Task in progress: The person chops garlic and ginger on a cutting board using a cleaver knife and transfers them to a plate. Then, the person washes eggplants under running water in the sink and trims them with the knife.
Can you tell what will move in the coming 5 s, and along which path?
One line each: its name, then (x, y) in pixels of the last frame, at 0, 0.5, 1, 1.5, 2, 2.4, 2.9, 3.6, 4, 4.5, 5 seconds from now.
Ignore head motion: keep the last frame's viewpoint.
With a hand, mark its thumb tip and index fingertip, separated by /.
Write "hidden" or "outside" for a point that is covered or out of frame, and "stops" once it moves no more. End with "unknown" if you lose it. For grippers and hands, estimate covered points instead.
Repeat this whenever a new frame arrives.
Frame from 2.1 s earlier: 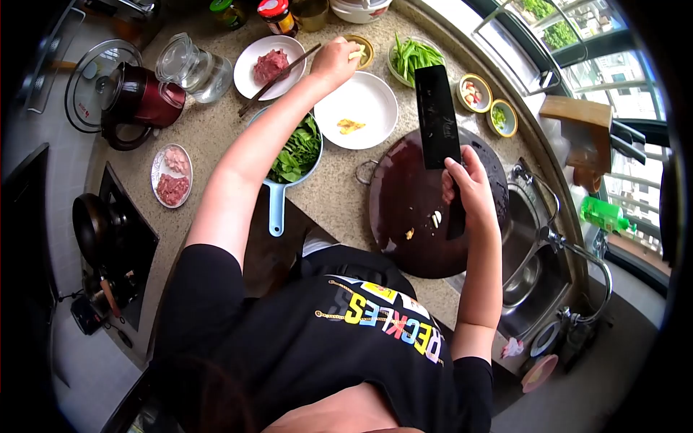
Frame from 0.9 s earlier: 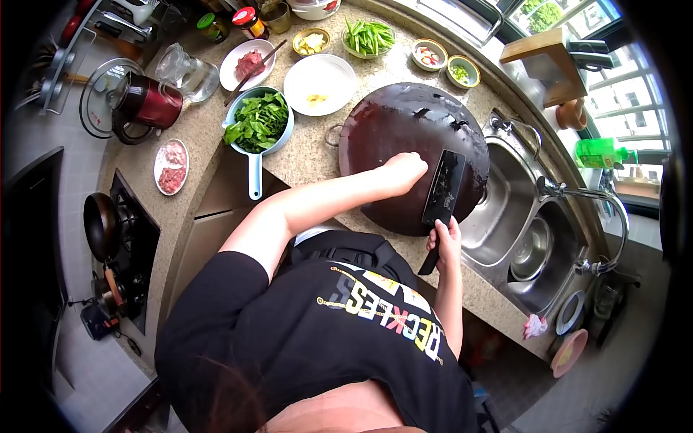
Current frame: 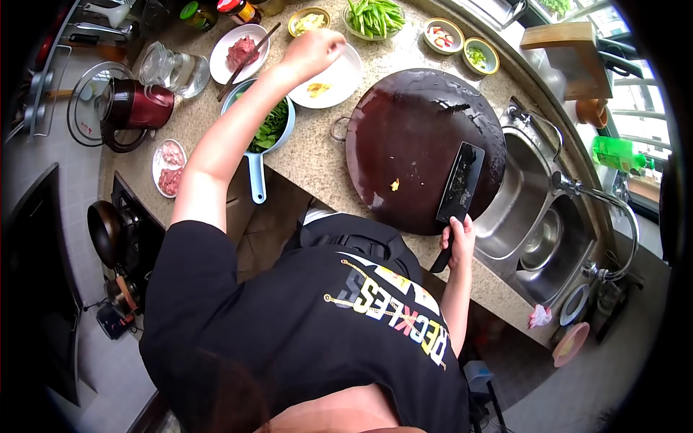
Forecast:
black cleaver: (461, 184) (461, 185) (458, 194) (461, 188) (468, 172) (461, 162) stops
long purple eggplant: hidden hidden hidden hidden hidden (524, 262) (524, 262) (524, 262) (524, 262) (524, 262) (531, 277)
small yellow ginger piece: (394, 185) (398, 185) (344, 114) (325, 82) hidden hidden hidden hidden hidden hidden hidden
left hand: (341, 50)/(345, 44) (397, 197)/(400, 186) (345, 121)/(348, 116) (319, 77)/(319, 78) (332, 84)/(332, 69) (374, 127)/(382, 115) (412, 181)/(426, 176) (519, 296)/(529, 295) (515, 300)/(523, 296) (493, 298)/(500, 292) (500, 288)/(506, 281)
right hand: (452, 216)/(453, 218) (452, 218)/(453, 218) (452, 218)/(453, 219) (452, 220)/(452, 220) (456, 206)/(456, 204) (444, 196)/(456, 198) (474, 244)/(481, 244) (542, 335)/(543, 334) (555, 317)/(557, 313) (539, 266)/(541, 257) (532, 289)/(537, 275)

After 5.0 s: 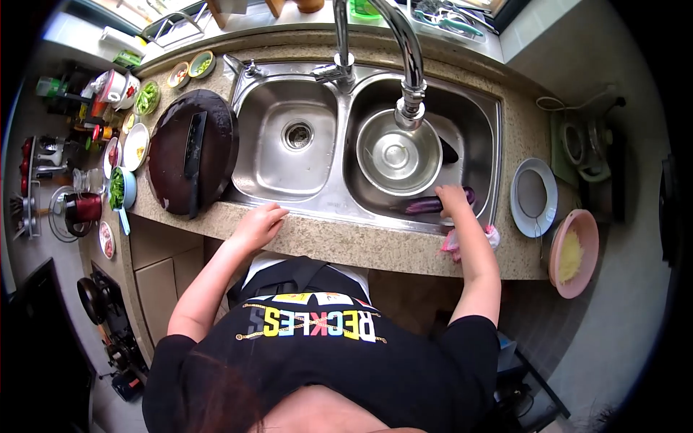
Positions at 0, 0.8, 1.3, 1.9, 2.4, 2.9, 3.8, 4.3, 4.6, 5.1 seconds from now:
long purple eggplant: (439, 202) (406, 170) (391, 142) (396, 151) (398, 170) (396, 158) (416, 167) (455, 186) (448, 180) (381, 162)
left hand: (281, 223)/(287, 213) (314, 80)/(312, 65) (324, 98)/(325, 81) (379, 145)/(375, 143) (404, 182)/(395, 159) (365, 162)/(362, 147) (318, 79)/(300, 71) (324, 89)/(309, 72) (341, 111)/(309, 85) (344, 136)/(342, 136)
right hand: (444, 215)/(439, 194) (405, 181)/(410, 178) (389, 132)/(385, 137) (399, 132)/(388, 132) (409, 136)/(395, 141) (437, 138)/(427, 138) (445, 166)/(446, 169) (488, 188)/(485, 180) (490, 183)/(485, 176) (442, 158)/(427, 154)

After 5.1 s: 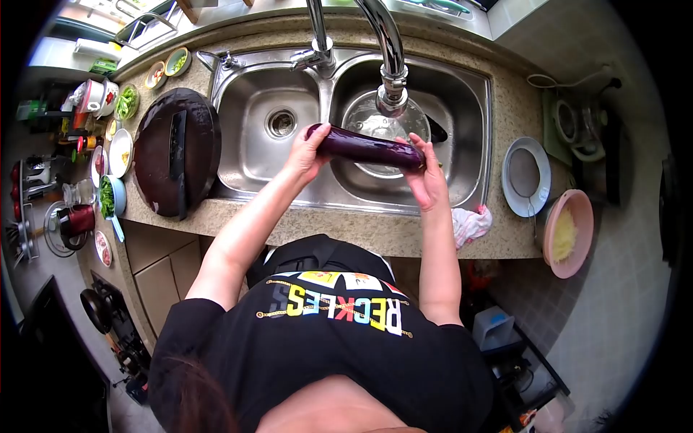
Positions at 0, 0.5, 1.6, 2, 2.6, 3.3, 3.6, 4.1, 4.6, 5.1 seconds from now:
long purple eggplant: (366, 148) (304, 158) (295, 160) (298, 151) (290, 142) (287, 143) (286, 145) (276, 145) (291, 131) (289, 132)
left hand: (326, 125)/(325, 125) (267, 136)/(265, 127) (255, 148)/(249, 120) (264, 126)/(259, 122) (268, 134)/(275, 121) (259, 135)/(264, 112) (257, 143)/(258, 107) (244, 154)/(244, 104) (291, 115)/(292, 110) (271, 123)/(281, 110)
right hand: (429, 143)/(413, 139) (365, 182)/(353, 170) (365, 170)/(358, 173) (356, 173)/(351, 165) (348, 164)/(346, 165) (349, 171)/(341, 175) (352, 174)/(344, 172) (348, 174)/(338, 176) (351, 159)/(351, 146) (354, 144)/(348, 139)

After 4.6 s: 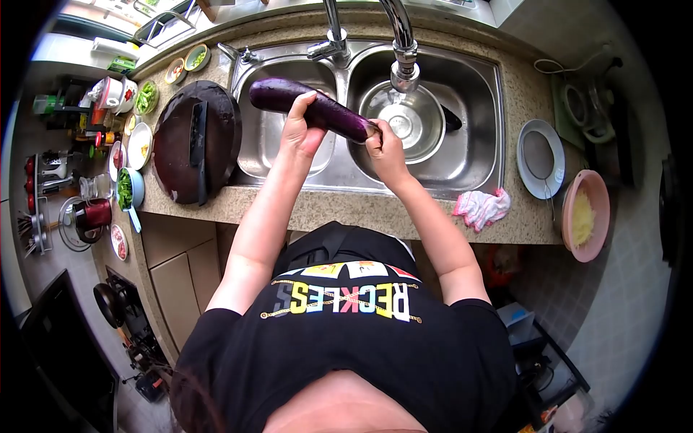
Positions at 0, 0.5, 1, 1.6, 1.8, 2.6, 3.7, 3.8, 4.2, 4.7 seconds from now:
long purple eggplant: (312, 109) (310, 109) (300, 116) (391, 130) (409, 125) (397, 126) (425, 130) (424, 127) (381, 84) (425, 116)
left hand: (312, 93)/(312, 91) (293, 99)/(301, 89) (275, 102)/(297, 97) (391, 101)/(392, 105) (357, 79)/(342, 54) (405, 87)/(389, 44) (429, 79)/(434, 86) (422, 77)/(426, 78) (376, 55)/(364, 58) (394, 73)/(398, 79)
right hand: (369, 135)/(369, 123) (372, 121)/(366, 116) (416, 132)/(411, 131) (385, 120)/(391, 110) (407, 114)/(399, 118) (399, 100)/(387, 103) (429, 128)/(421, 122) (424, 118)/(418, 117) (379, 100)/(397, 85) (468, 126)/(450, 118)

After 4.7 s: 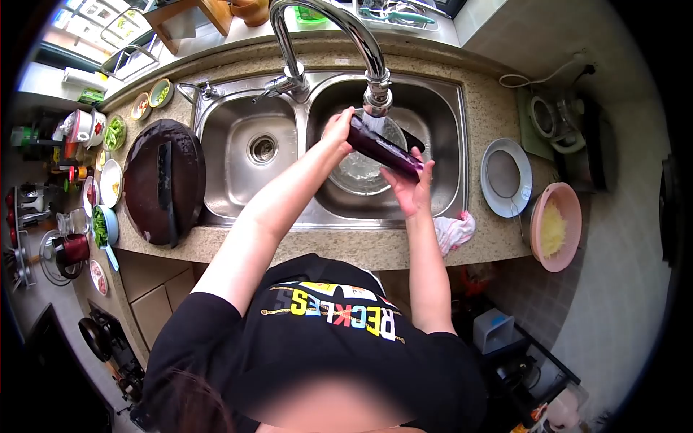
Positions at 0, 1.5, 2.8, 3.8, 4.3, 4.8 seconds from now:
long purple eggplant: (383, 150) (376, 163) (148, 149) (150, 153) stops
shorter dark purple eggplant: (415, 142) (415, 142) hidden (404, 134) (408, 137) (375, 133)
left hand: (352, 106)/(357, 112) (308, 137)/(279, 116) (153, 156)/(139, 132) (160, 166)/(144, 142) (268, 120)/(269, 88) (265, 119)/(271, 92)
right hand: (427, 160)/(409, 151) (417, 169)/(409, 170) (356, 182)/(353, 181) (407, 153)/(412, 133) (407, 152)/(415, 155) (376, 139)/(380, 145)

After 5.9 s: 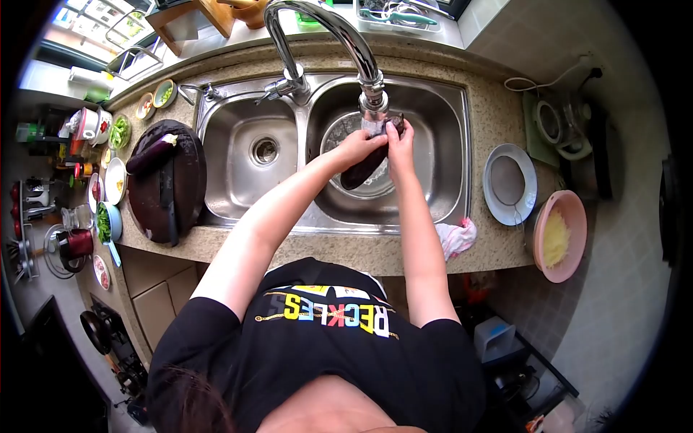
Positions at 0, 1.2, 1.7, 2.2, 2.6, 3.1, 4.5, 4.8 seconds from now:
shorter dark purple eggplant: (370, 160) (327, 161) (326, 155) (326, 150) (334, 143) stops
left hand: (385, 139)/(381, 142) (330, 176)/(340, 155) (329, 172)/(342, 150) (329, 164)/(343, 144) (336, 158)/(352, 134) (333, 151)/(351, 125) (335, 154)/(341, 141) (338, 154)/(344, 141)
right hand: (390, 124)/(400, 118) (363, 163)/(359, 155) (368, 156)/(369, 150) (364, 158)/(365, 154) (376, 146)/(377, 150) (383, 134)/(380, 130) (370, 153)/(362, 155) (371, 151)/(368, 148)

